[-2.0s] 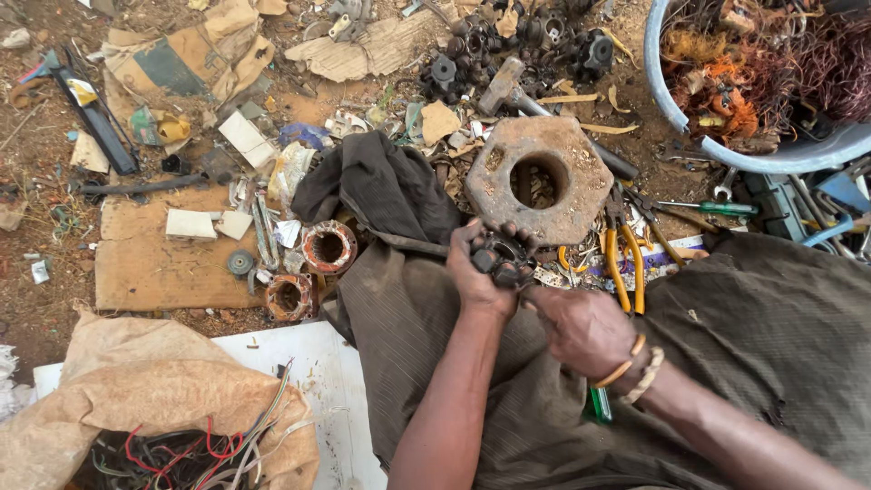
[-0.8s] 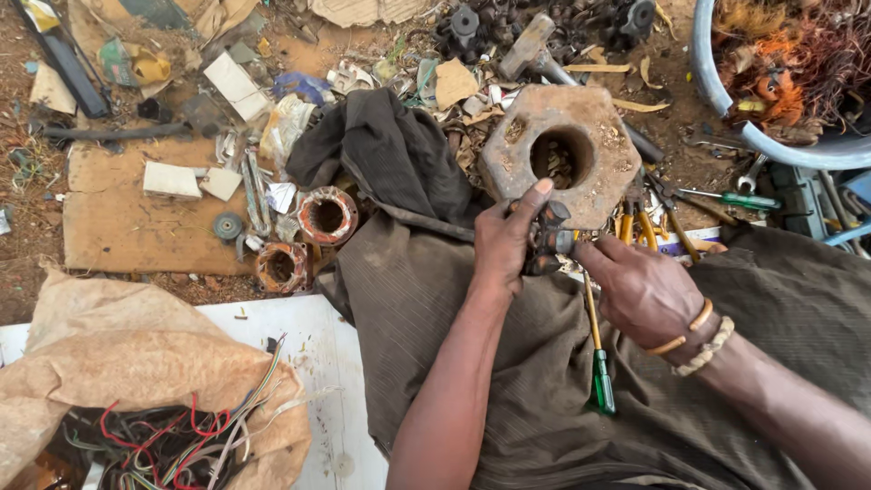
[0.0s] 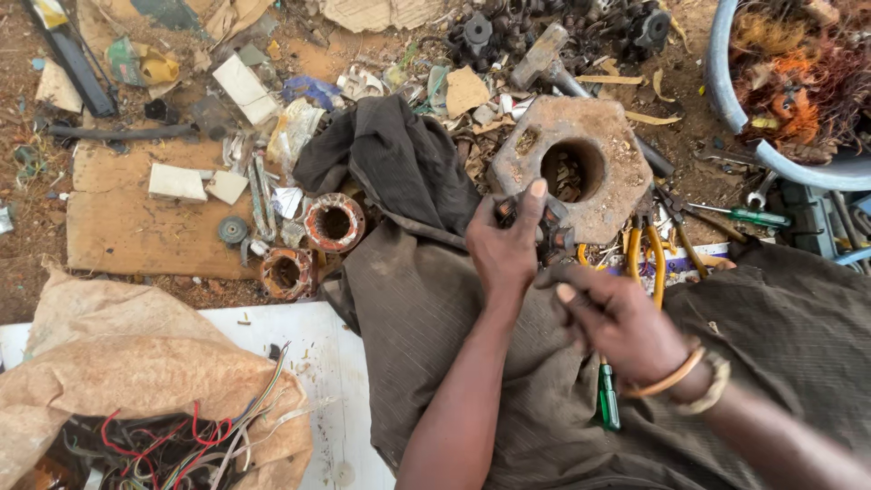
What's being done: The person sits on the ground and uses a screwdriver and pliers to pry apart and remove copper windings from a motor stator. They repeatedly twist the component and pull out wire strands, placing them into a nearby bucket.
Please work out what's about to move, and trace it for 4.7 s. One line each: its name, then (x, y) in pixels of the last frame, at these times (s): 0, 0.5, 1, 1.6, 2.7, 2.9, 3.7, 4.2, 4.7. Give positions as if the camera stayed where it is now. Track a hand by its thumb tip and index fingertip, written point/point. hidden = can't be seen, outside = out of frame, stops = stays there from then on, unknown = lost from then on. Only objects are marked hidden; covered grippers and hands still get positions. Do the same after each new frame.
black motor stator with copper windings: (536, 231) (543, 236) (580, 240) (585, 261) (590, 247) (592, 247) (585, 251) (569, 241) (572, 252)
left hand: (537, 195)/(519, 210) (512, 197)/(549, 209) (554, 220)/(569, 197) (582, 256)/(579, 240) (595, 245)/(587, 220) (600, 242)/(587, 226) (596, 252)/(587, 225) (578, 247)/(556, 214) (577, 221)/(581, 219)
right hand: (559, 295)/(539, 287) (557, 301)/(599, 223) (579, 270)/(604, 225) (607, 289)/(614, 247) (620, 279)/(631, 252) (616, 275)/(632, 261) (684, 312)/(636, 269) (747, 273)/(707, 257) (665, 280)/(626, 240)

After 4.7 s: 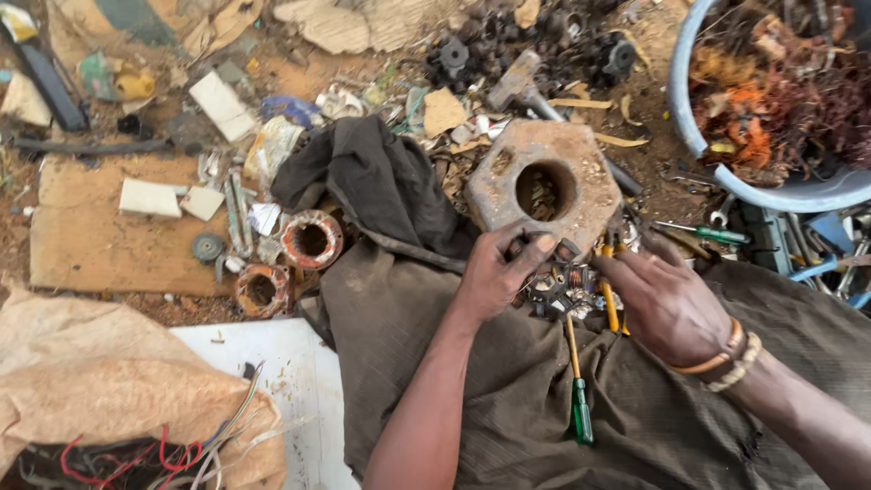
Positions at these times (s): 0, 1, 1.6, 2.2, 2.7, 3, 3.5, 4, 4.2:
black motor stator with copper windings: (544, 269) (532, 256) (534, 267) (526, 255) (479, 230) (509, 226) (589, 261) (629, 264) (661, 237)
left hand: (549, 241)/(553, 237) (532, 224)/(536, 222) (536, 236)/(535, 232) (527, 229)/(524, 224) (456, 192)/(475, 188) (460, 208)/(479, 188) (642, 274)/(632, 237) (646, 236)/(607, 229) (630, 246)/(599, 245)
right hand: (633, 296)/(596, 258) (617, 299)/(585, 256) (719, 224)/(685, 197) (633, 306)/(606, 282) (651, 192)/(624, 178) (655, 257)/(641, 229) (586, 277)/(574, 247) (638, 259)/(608, 241) (682, 226)/(643, 222)

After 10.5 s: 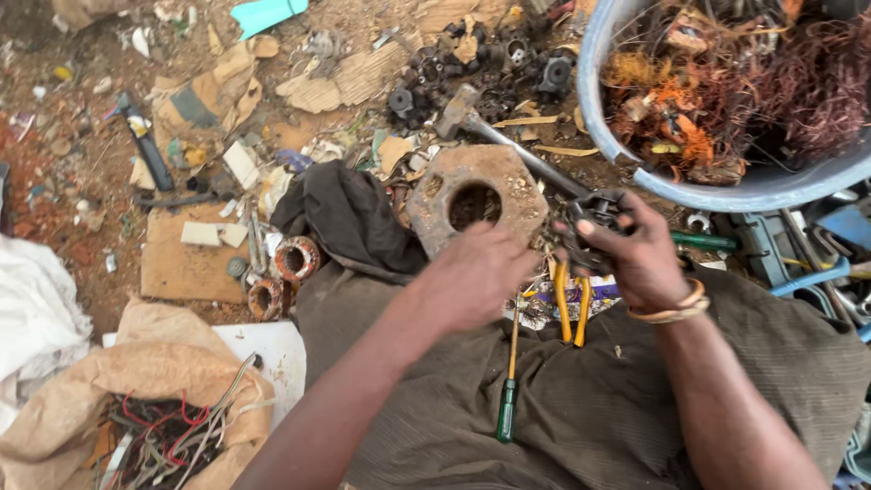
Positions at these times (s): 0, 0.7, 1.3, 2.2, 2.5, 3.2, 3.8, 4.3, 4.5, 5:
black motor stator with copper windings: (593, 234) (573, 256) (593, 267) (590, 243) (592, 259) (580, 240) (604, 232) (591, 234) (594, 238) (607, 222)
left hand: (495, 258)/(503, 249) (466, 222)/(495, 182) (503, 243)/(500, 236) (520, 240)/(524, 200) (524, 238)/(517, 239) (425, 178)/(427, 167) (488, 243)/(497, 242) (448, 183)/(479, 175) (454, 190)/(492, 153) (498, 247)/(505, 248)
right hand: (583, 231)/(584, 213) (559, 253)/(556, 231) (568, 265)/(556, 249) (585, 237)/(581, 209) (571, 258)/(557, 229) (570, 242)/(571, 214) (594, 227)/(587, 208) (585, 231)/(586, 205) (586, 232)/(576, 211) (607, 215)/(603, 195)

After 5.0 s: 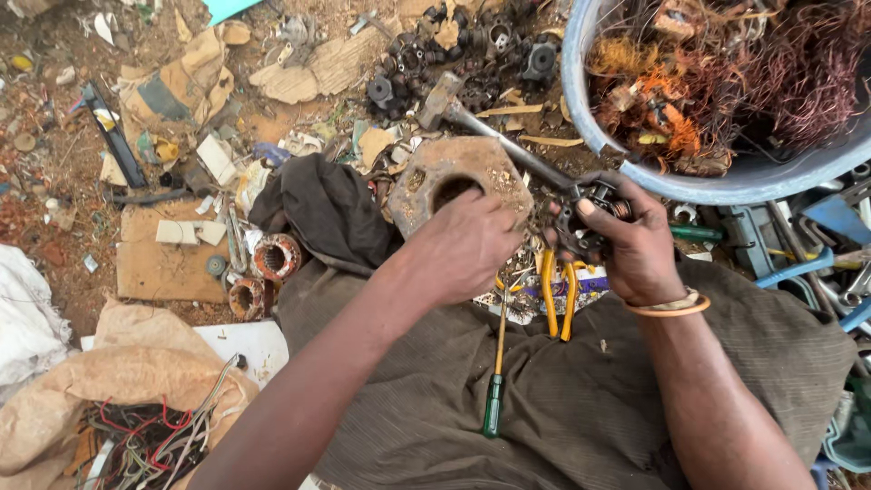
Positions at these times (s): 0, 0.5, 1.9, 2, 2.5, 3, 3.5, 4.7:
black motor stator with copper windings: (592, 218) (605, 240) (568, 265) (575, 225) (571, 244) (576, 230) (574, 275) (586, 241)
left hand: (482, 244)/(490, 244) (436, 232)/(441, 232) (447, 224)/(460, 219) (446, 276)/(482, 263) (457, 231)/(479, 201) (479, 269)/(479, 267) (442, 225)/(451, 225) (493, 241)/(490, 242)
right hand: (592, 211)/(587, 189) (598, 224)/(577, 201) (544, 265)/(532, 232) (568, 222)/(576, 196) (550, 245)/(548, 214) (580, 215)/(580, 190) (548, 269)/(530, 241) (565, 235)/(551, 228)

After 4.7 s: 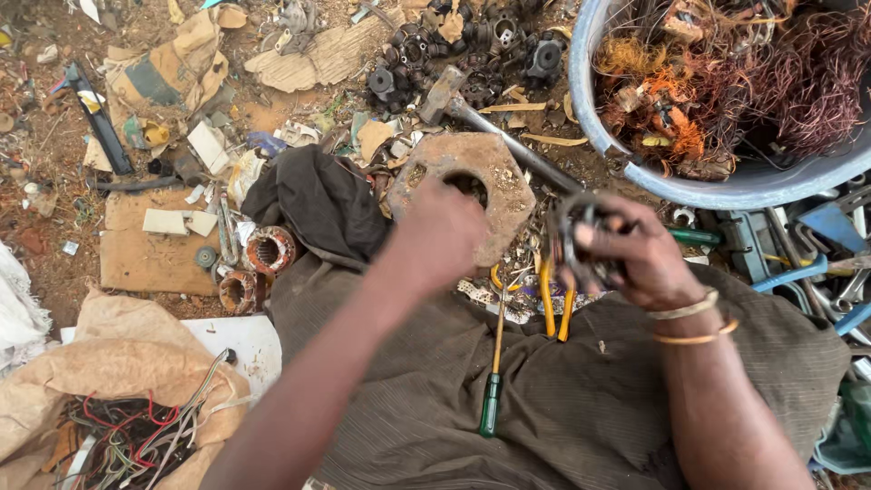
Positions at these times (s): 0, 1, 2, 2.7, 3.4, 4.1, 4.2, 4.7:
black motor stator with copper windings: (589, 242) hidden (609, 227) (615, 241) (605, 210) (576, 253) (578, 227) (585, 278)
left hand: (495, 240)/(492, 241) (476, 258)/(479, 260) (537, 255)/(513, 264) (500, 237)/(474, 240) (448, 275)/(465, 273) (498, 246)/(508, 238) (494, 258)/(507, 254) (452, 241)/(469, 227)
right hand: (569, 236)/(554, 228) (493, 208)/(500, 183) (604, 219)/(594, 188) (604, 226)/(591, 200) (593, 205)/(587, 188) (560, 249)/(551, 226) (569, 226)/(565, 201) (555, 263)/(536, 238)

